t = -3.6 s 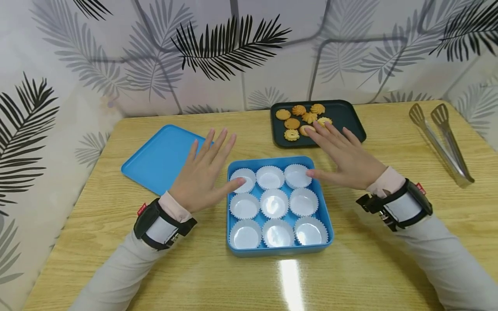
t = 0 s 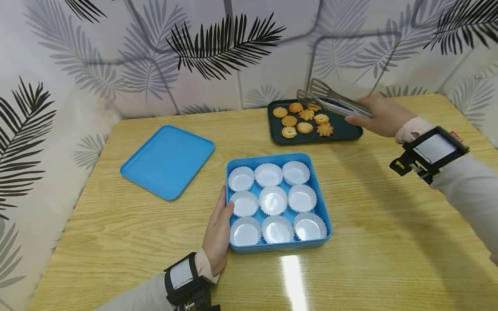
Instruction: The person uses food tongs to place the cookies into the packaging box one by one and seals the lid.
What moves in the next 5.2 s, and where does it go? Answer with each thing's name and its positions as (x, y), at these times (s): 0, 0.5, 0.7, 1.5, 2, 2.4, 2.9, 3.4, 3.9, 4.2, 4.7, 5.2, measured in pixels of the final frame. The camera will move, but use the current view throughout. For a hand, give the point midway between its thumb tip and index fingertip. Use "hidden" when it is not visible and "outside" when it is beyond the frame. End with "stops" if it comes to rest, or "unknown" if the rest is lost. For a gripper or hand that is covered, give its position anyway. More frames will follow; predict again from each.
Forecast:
metal food tongs: (335, 102) (308, 113) (304, 113) (301, 110) (302, 114) (305, 114) (306, 110) (298, 122) (288, 150) (281, 169) (274, 172) (275, 173)
flat round golden cookie: (280, 111) (280, 111) (280, 111) (280, 111) (282, 111) (282, 108) (278, 107) (265, 118) (246, 144) (241, 166) (240, 175) (241, 182)
right hand: (342, 111) (318, 123) (314, 123) (312, 121) (311, 122) (313, 121) (316, 121) (314, 134) (305, 156) (300, 172) (294, 177) (292, 178)

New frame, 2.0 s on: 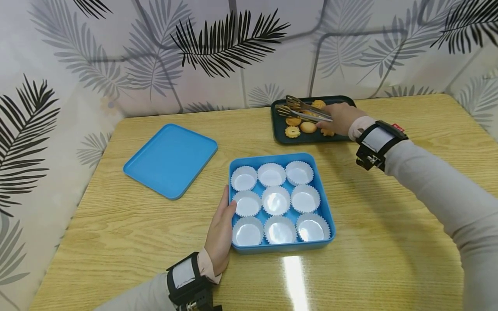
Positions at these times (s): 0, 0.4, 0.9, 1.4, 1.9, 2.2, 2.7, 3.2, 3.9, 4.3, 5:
metal food tongs: (305, 111) (308, 110) (309, 106) (301, 117) (289, 144) (282, 163) (276, 168) (276, 168) (281, 165) (296, 143) (318, 129)
flat round golden cookie: (285, 109) (285, 106) (281, 105) (268, 115) (248, 141) (243, 163) (242, 173) (243, 179) stops
right hand: (314, 121) (317, 119) (319, 119) (317, 132) (307, 154) (303, 170) (296, 175) (294, 176) (302, 173) (314, 156) (328, 139)

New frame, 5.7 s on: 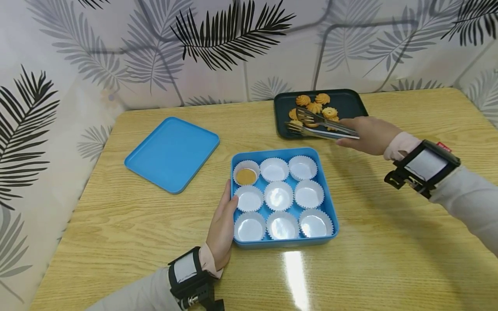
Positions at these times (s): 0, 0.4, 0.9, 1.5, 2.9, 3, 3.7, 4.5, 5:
metal food tongs: (323, 127) (323, 127) (322, 127) (324, 124) (311, 150) (309, 152) (305, 155) (311, 152) (331, 120)
blue box with paper cups: (282, 198) (282, 198) (282, 198) (283, 197) (282, 180) stops
pale scalloped cookie: (296, 126) (296, 126) (297, 126) (295, 121) (274, 147) (273, 150) (273, 154) (273, 159) (273, 159)
right hand: (333, 135) (332, 136) (331, 138) (333, 135) (321, 160) (320, 161) (318, 163) (320, 160) (340, 132)

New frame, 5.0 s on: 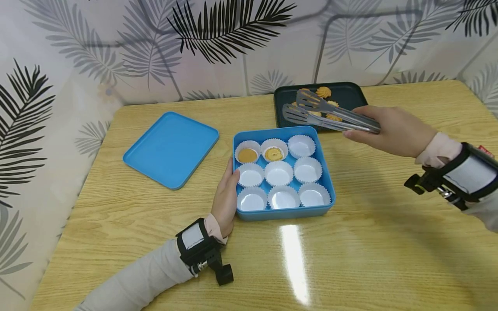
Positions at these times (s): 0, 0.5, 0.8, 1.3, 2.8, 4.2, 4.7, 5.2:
metal food tongs: (332, 114) (342, 113) (343, 115) (339, 114) (344, 109) (330, 140) stops
smooth oval cookie: (313, 115) (313, 115) (313, 115) (312, 114) (307, 106) (301, 142) stops
right hand: (342, 127) (349, 122) (348, 123) (344, 124) (351, 120) (342, 145) (338, 147) (339, 147)

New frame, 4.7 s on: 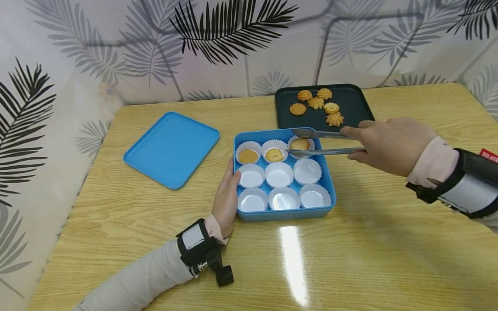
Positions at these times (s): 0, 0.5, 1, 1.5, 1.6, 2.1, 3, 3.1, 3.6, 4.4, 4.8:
metal food tongs: (327, 143) (327, 144) (329, 142) (338, 113) (339, 107) (333, 100) (326, 106) (326, 106) (325, 106) (328, 103) (321, 107)
round brown chocolate chip cookie: (298, 109) (298, 109) (298, 109) (298, 109) (298, 109) (298, 109) (298, 109) (298, 109) (299, 107) (297, 102) (286, 105)
right hand: (339, 148) (339, 149) (343, 147) (348, 124) (348, 119) (342, 108) (331, 115) (331, 115) (331, 117) (335, 114) (330, 117)

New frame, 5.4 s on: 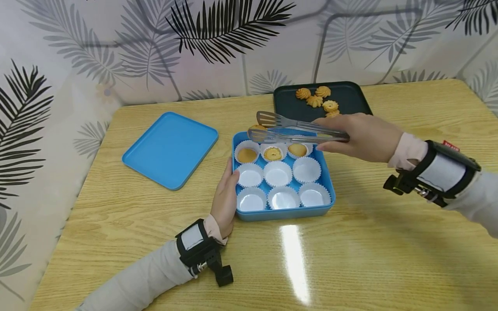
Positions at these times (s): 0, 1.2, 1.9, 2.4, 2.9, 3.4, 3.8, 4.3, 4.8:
metal food tongs: (299, 131) (286, 166) (287, 167) (294, 158) (316, 119) (334, 94) (335, 93) (328, 94) (327, 93)
round brown chocolate chip cookie: (258, 132) (249, 171) (249, 178) stops
right hand: (312, 138) (300, 166) (299, 167) (307, 159) (326, 127) (341, 103) (341, 102) (335, 103) (333, 103)

